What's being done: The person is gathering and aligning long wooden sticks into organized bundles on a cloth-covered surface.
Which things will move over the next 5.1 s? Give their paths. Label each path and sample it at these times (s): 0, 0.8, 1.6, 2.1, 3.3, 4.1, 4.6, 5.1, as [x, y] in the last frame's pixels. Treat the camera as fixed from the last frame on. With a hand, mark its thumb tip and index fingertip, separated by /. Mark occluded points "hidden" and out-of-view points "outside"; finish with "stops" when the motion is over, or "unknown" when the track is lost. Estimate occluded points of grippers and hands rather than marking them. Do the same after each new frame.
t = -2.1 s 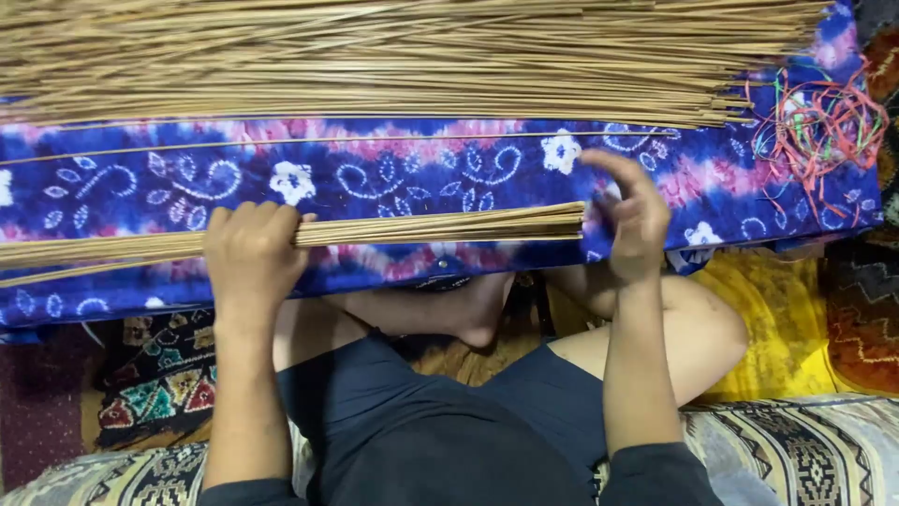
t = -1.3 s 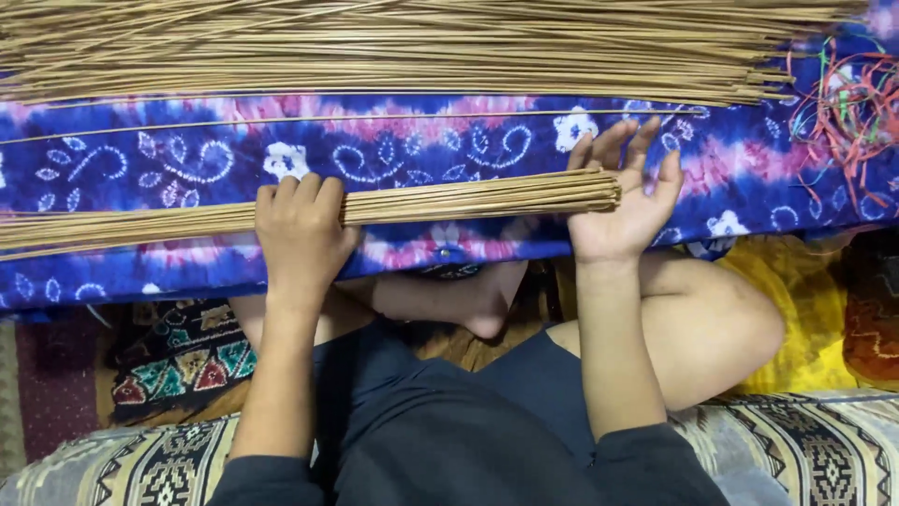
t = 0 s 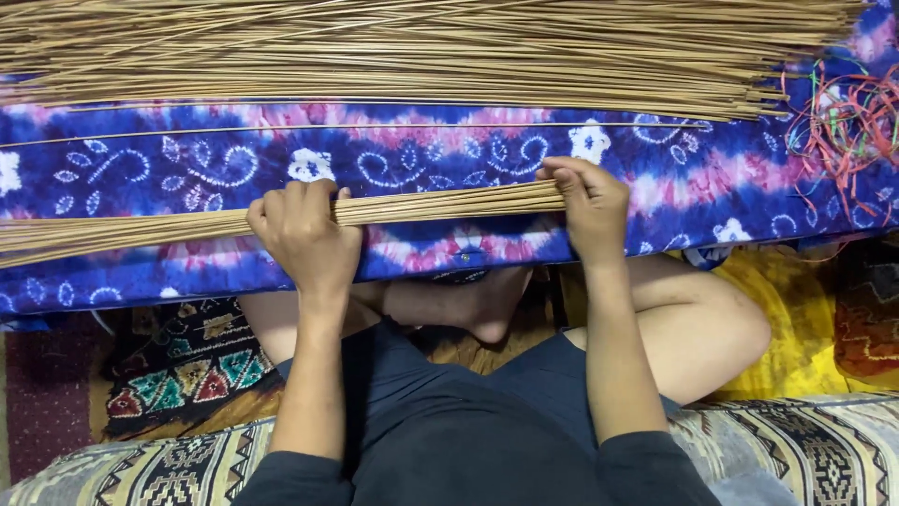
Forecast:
left hand: [341, 189]/[334, 191] [339, 190]/[333, 189] [338, 188]/[333, 191] [340, 189]/[332, 192] [358, 193]/[347, 197] [360, 195]/[342, 197] [356, 191]/[345, 198] [354, 190]/[348, 197]
right hand: [555, 168]/[542, 165] [561, 196]/[541, 198] [559, 192]/[563, 192] [567, 181]/[543, 173] [575, 184]/[568, 166] [542, 200]/[541, 195] [589, 173]/[578, 178] [637, 159]/[606, 117]

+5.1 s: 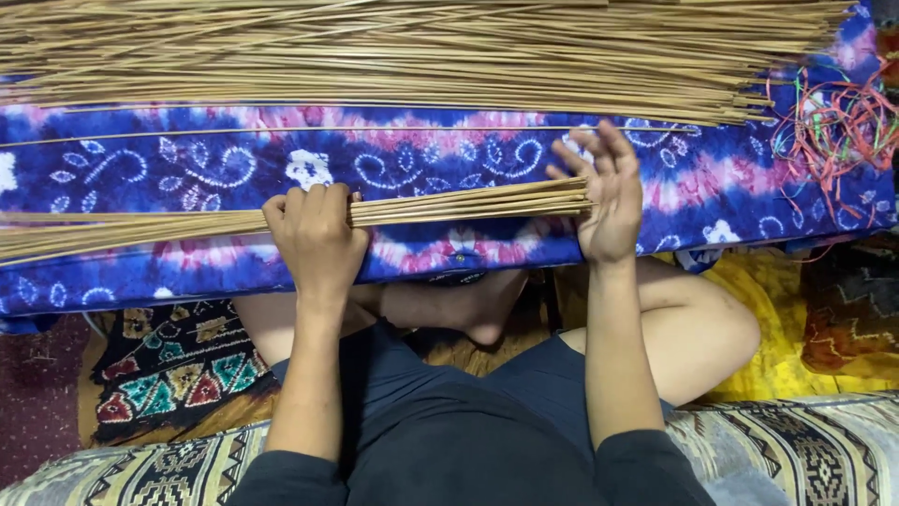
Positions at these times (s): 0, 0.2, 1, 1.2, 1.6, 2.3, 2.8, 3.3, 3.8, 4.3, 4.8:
bundle of long wooden sticks: [351, 214] [355, 214] [350, 206] [340, 214] [336, 218] [326, 223] [357, 230] [347, 236] [343, 233] [358, 231] [384, 213]
left hand: [353, 192]/[346, 198] [352, 190]/[348, 198] [358, 190]/[359, 182] [340, 215]/[330, 190] [306, 203]/[291, 223] [301, 200]/[289, 226] [348, 208]/[336, 176] [338, 213]/[319, 239] [325, 211]/[310, 237] [352, 208]/[343, 232] [379, 193]/[370, 205]
right hand: [635, 163]/[604, 121] [625, 154]/[558, 117] [618, 163]/[617, 143] [660, 154]/[668, 142] [725, 159]/[690, 127] [675, 159]/[633, 123] [679, 167]/[674, 142] [735, 179]/[687, 143] [697, 161]/[619, 134] [686, 177]/[605, 154] [692, 214]/[646, 154]

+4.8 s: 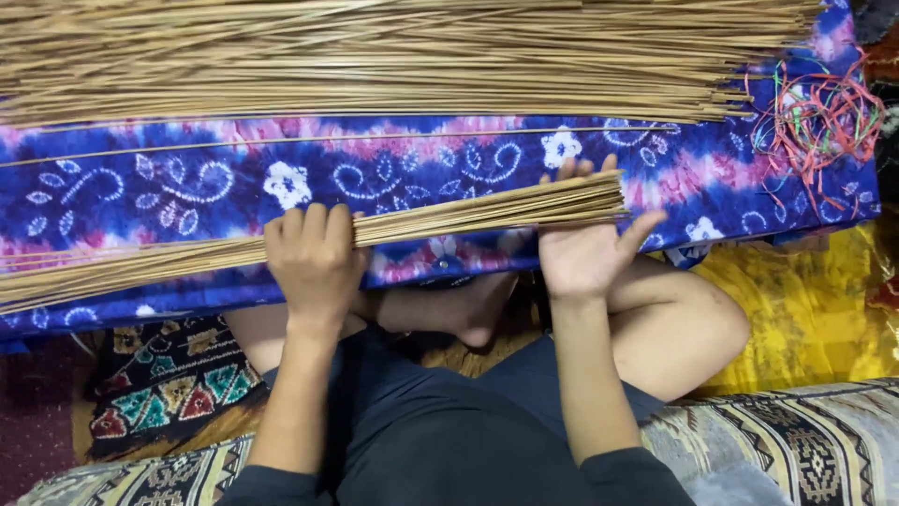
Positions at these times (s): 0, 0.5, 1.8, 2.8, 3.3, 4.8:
bundle of long wooden sticks: [354, 232] [337, 249] [317, 234] [318, 233] [325, 218] [312, 181]
left hand: [349, 211]/[341, 224] [322, 250]/[307, 255] [308, 213]/[290, 235] [330, 224]/[314, 236] [323, 236]/[318, 219] [423, 291]/[387, 243]
right hand: [660, 218]/[613, 159] [667, 201]/[658, 198] [550, 197]/[543, 195] [504, 246]/[487, 212] [521, 217]/[529, 210] [541, 208]/[520, 182]

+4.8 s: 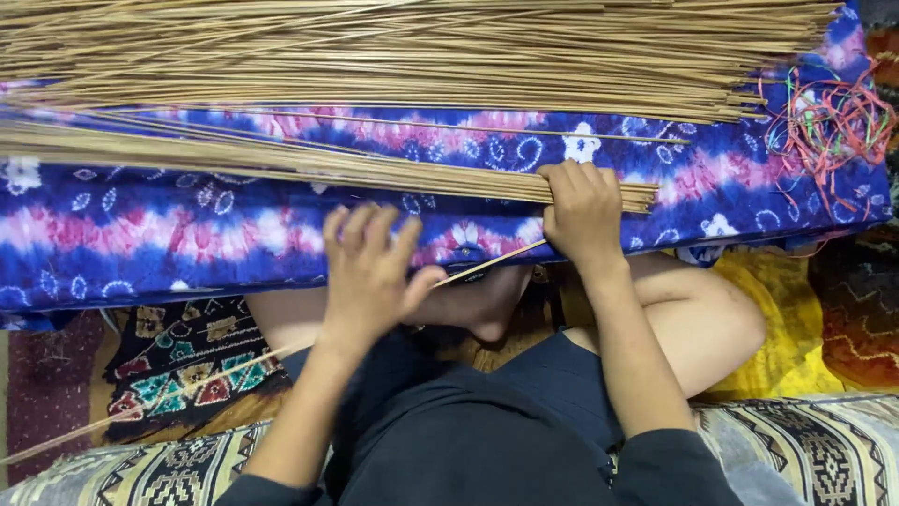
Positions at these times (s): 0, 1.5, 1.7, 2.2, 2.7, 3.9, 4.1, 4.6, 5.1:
bundle of long wooden sticks: [344, 169] [340, 148] [340, 149] [344, 143] [369, 159] [365, 191] [366, 192] [359, 188] [354, 190]
single thin wooden stick: [316, 339] [327, 267] [327, 267] [335, 217] [359, 216] stops
left hand: [449, 271]/[416, 224] [406, 242]/[392, 248] [406, 255]/[395, 252] [399, 214]/[392, 213] [373, 199]/[366, 132] [348, 201]/[340, 182] [346, 204]/[350, 179] [332, 206]/[328, 192] [345, 210]/[334, 194]
right hand: [560, 201]/[541, 175] [552, 190]/[542, 173] [552, 188]/[542, 172] [550, 192]/[542, 172] [568, 188]/[552, 161] [560, 205]/[557, 198] [560, 205]/[566, 202] [554, 193]/[550, 183] [549, 195]/[550, 186]

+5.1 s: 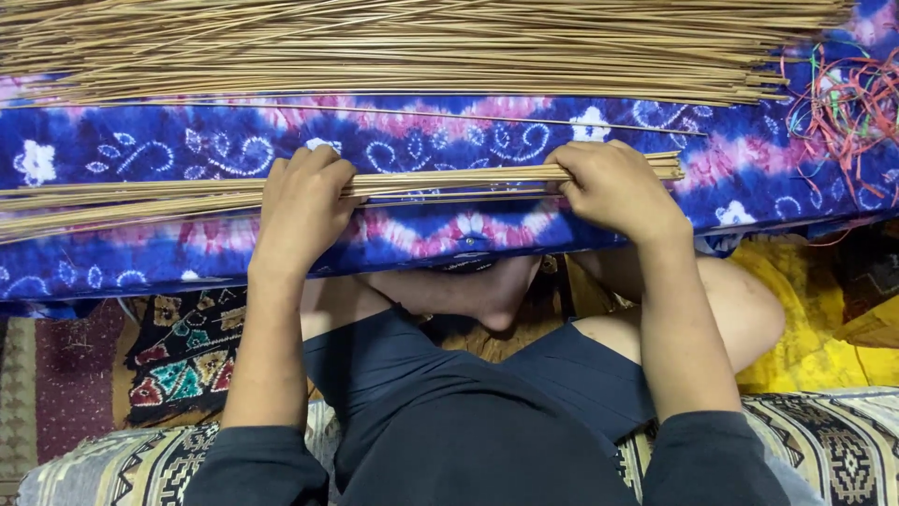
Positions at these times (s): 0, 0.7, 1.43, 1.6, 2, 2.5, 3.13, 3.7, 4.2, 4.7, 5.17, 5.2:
left hand: [359, 202]/[349, 187] [362, 200]/[355, 180] [360, 200]/[356, 181] [359, 200]/[356, 182] [361, 194]/[356, 176] [358, 193]/[358, 180] [347, 193]/[348, 185] [347, 187]/[351, 181] [348, 189]/[354, 182] stops
right hand: [563, 188]/[564, 179] [579, 180]/[568, 169] [578, 182]/[563, 165] [576, 183]/[563, 165] [574, 184]/[563, 166] [582, 185]/[569, 169] [556, 191]/[555, 170] [560, 188]/[559, 175] [561, 192]/[557, 174] [566, 189]/[556, 174] stops

